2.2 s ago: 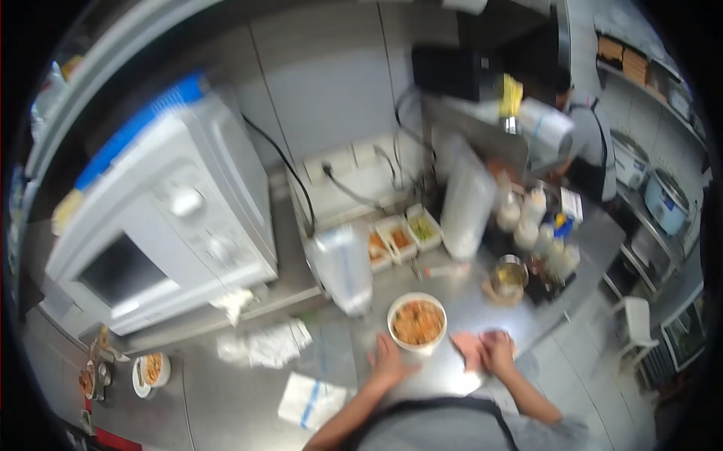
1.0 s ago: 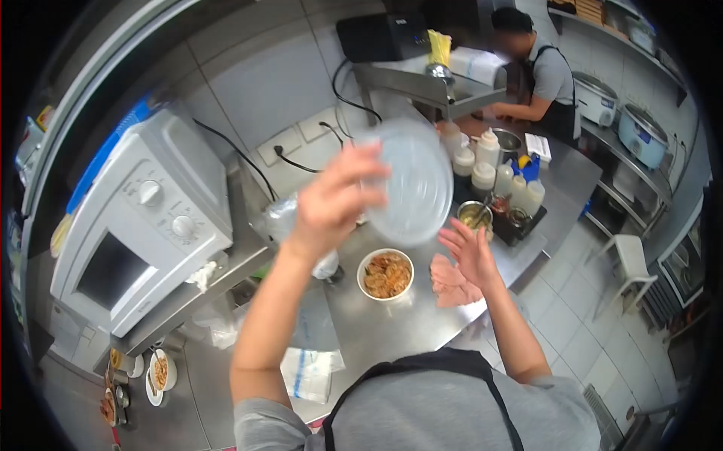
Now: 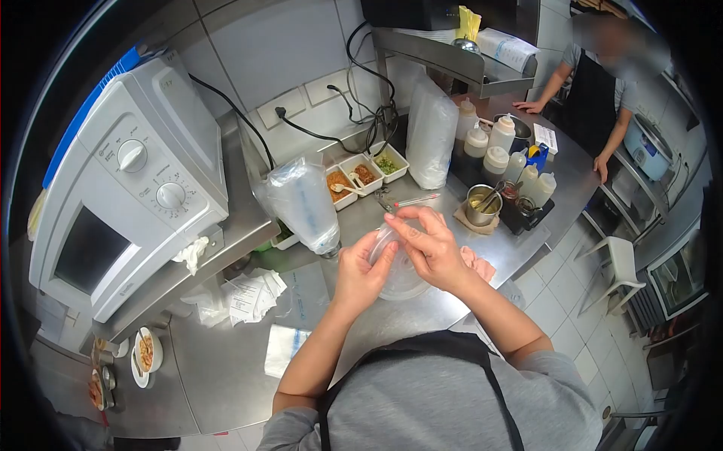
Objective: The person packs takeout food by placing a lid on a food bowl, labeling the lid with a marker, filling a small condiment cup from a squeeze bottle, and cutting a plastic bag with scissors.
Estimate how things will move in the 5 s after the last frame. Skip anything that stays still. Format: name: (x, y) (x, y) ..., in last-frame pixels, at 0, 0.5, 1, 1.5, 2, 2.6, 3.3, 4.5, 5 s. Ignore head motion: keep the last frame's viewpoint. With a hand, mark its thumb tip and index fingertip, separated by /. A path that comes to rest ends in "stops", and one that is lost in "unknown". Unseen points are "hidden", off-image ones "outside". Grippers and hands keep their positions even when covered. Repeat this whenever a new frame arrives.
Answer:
clear round plastic lid: (398, 266) (409, 288) (393, 315) (391, 325) (416, 314) (396, 251) (381, 252) stops
clear round plastic lid: (395, 266) (405, 289) (389, 315) (386, 324) (355, 277) (357, 317) (379, 310) hidden hidden
left hand: (394, 245)/(393, 238) (401, 263)/(409, 253) (383, 291)/(385, 291) (383, 303)/(387, 308) (315, 266)/(321, 271) (353, 263)/(355, 264) (377, 263)/(359, 257) unknown
right hand: (406, 244)/(388, 219) (400, 252)/(400, 246) (398, 311)/(398, 307) (392, 313)/(391, 306) (417, 291)/(416, 290) (412, 229)/(409, 230) (388, 231)/(388, 219) (380, 241)/(380, 224) (381, 237)/(381, 220)

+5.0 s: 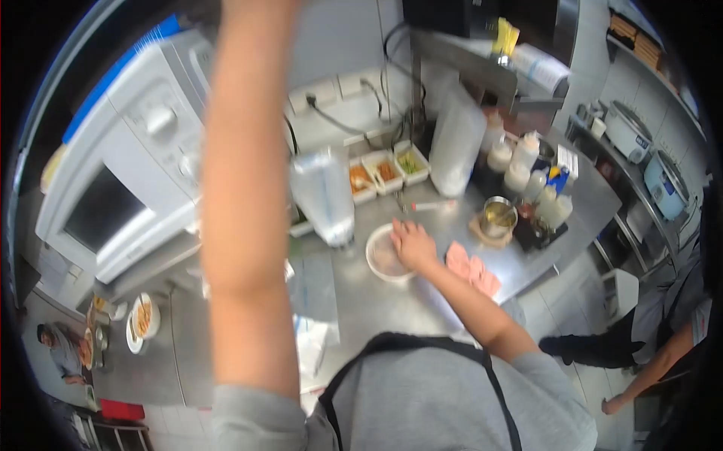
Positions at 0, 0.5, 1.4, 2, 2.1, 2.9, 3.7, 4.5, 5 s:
clear round plastic lid: (392, 253) (387, 257) (398, 257) (410, 263) (404, 259) stops
strip of clear tape: hidden hidden hidden hidden hidden hidden (572, 193) (601, 217) (597, 230)
left hand: outside (368, 250)/(363, 249) (374, 232)/(376, 235) (409, 259)/(400, 234) (413, 264)/(398, 234) (559, 259)/(561, 248) (589, 273)/(588, 268) (580, 196)/(576, 200) (581, 215)/(578, 216)
right hand: (395, 236)/(398, 220) (398, 252)/(413, 233) (399, 226)/(401, 233) (421, 244)/(425, 225) (442, 256)/(451, 236) (570, 211)/(566, 214) (572, 191)/(572, 193) (620, 229)/(622, 233) (616, 246)/(619, 249)

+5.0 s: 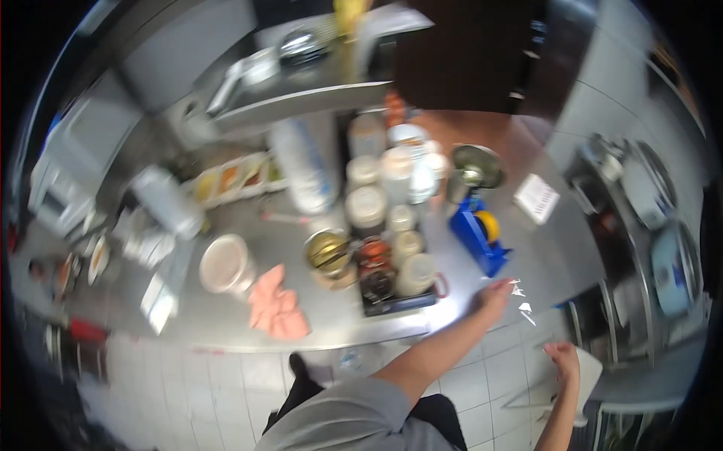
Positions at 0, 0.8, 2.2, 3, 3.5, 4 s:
black marker pen: hidden hidden (468, 190) (177, 294) (164, 234) (186, 258)
black marker cap: hidden hidden hidden (204, 304) (175, 269) (187, 273)
strip of clear tape: (526, 312) (225, 275) hidden hidden hidden hidden
left hand: (512, 281)/(510, 281) (218, 223)/(216, 223) (180, 274)/(179, 270) (204, 311)/(213, 301) (181, 269)/(184, 275) (194, 275)/(193, 276)
right hand: (544, 348)/(549, 353) (225, 301)/(231, 308) (465, 188)/(484, 186) (179, 254)/(187, 286) (191, 209)/(177, 228) (191, 261)/(197, 266)

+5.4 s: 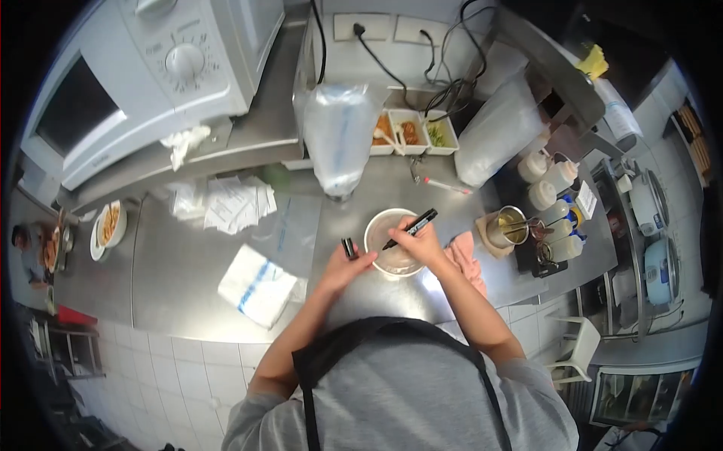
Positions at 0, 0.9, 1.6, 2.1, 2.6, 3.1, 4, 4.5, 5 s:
black marker pen: (410, 229) (419, 226) (417, 229) (421, 225) (423, 225) (436, 217) (440, 215) (438, 218) (457, 210)
right hand: (389, 233)/(397, 239) (397, 228)/(405, 237) (399, 229)/(408, 237) (405, 225)/(411, 233) (408, 226)/(413, 233) (416, 218)/(422, 228) (422, 214)/(429, 223) (420, 218)/(428, 228) (434, 208)/(439, 215)

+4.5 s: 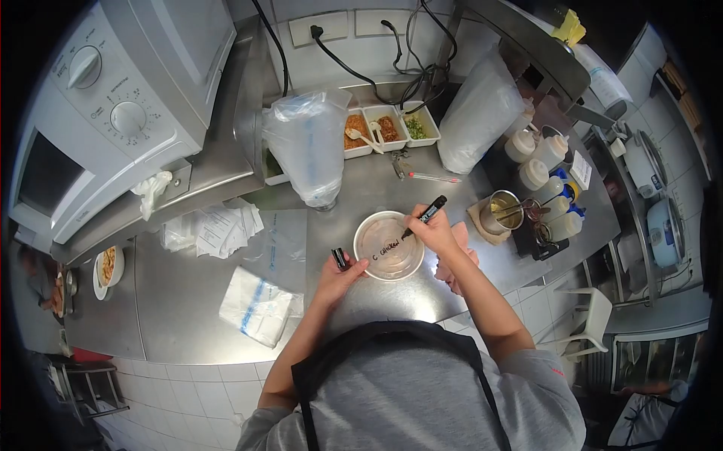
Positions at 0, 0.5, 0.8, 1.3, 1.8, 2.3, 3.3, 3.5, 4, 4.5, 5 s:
black marker pen: (425, 216) (442, 206) (428, 238) (428, 217) (423, 217) (446, 245) (609, 215) (599, 187) (579, 163) hidden hidden
black marker cap: (340, 259) (333, 252) (371, 254) (361, 271) (354, 278) (388, 263) hidden hidden hidden hidden hidden
left hand: (365, 260)/(349, 259) (366, 264)/(345, 257) (396, 277)/(374, 260) (391, 284)/(365, 280) (381, 289)/(359, 287) (410, 281)/(391, 271) (488, 274)/(490, 245) (460, 274)/(464, 260) (471, 267)/(471, 249) (501, 238)/(501, 223) (492, 239)/(491, 230)
right hand: (405, 219)/(415, 228) (418, 208)/(425, 214) (442, 222)/(407, 229) (406, 217)/(421, 228) (404, 216)/(416, 227) (462, 229)/(423, 241) (600, 208)/(599, 204) (598, 185)/(595, 184) (575, 163)/(577, 165) (568, 163)/(570, 153) (562, 146)/(564, 149)

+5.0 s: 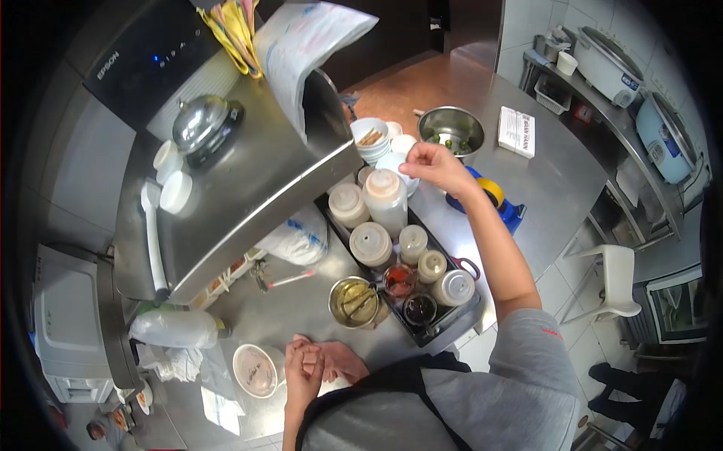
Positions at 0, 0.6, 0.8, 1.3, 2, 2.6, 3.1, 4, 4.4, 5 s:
translucent squeeze bottle of yellowish sauce: (454, 289) (453, 291) (480, 295) (304, 358) (300, 306) (297, 313) (297, 313) hidden hidden hidden
clear plastic sleeve of small cups: hidden hidden hidden hidden hidden hidden hidden (560, 205) (554, 202) (542, 295)
left hand: (322, 356)/(316, 350) (328, 371)/(322, 360) (296, 389)/(291, 382) (191, 380)/(186, 377) (186, 356)/(174, 350) (180, 343)/(169, 335) outside (530, 292)/(541, 270) stops
right hand: (403, 171)/(413, 171) (444, 315)/(454, 275) (480, 311)/(490, 257) (304, 361)/(311, 318) (314, 325)/(324, 296) (328, 354)/(331, 335) (418, 397)/(414, 384) (549, 226)/(556, 219) (553, 202)/(554, 198) (552, 297)/(547, 293)

